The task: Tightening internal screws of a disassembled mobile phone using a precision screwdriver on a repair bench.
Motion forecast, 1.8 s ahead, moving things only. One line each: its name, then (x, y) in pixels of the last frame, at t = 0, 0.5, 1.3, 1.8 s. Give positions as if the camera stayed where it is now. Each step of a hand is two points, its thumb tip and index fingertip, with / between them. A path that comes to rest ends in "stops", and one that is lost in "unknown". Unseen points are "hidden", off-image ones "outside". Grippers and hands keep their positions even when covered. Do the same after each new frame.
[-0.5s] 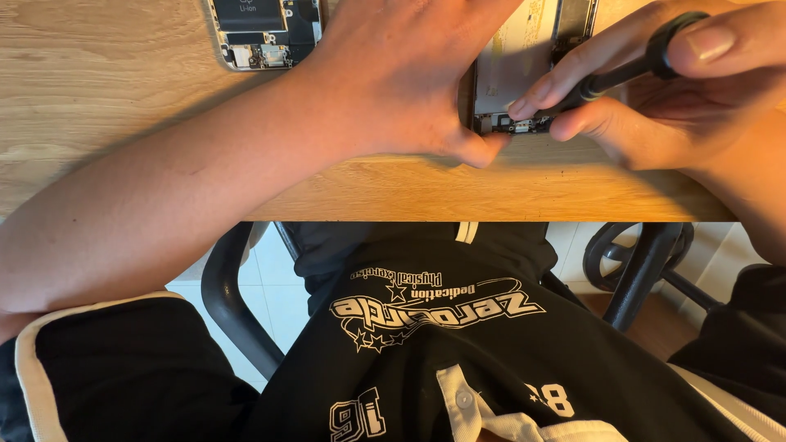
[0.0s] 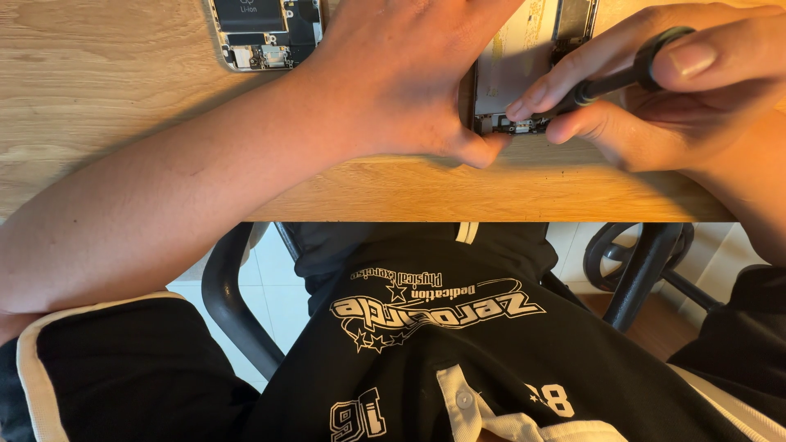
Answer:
black precision screwdriver: (612, 81) (629, 83) (683, 40) (684, 38)
right hand: (555, 131)/(559, 124) (573, 126)/(550, 102) (637, 69)/(626, 49) (634, 63)/(621, 48)

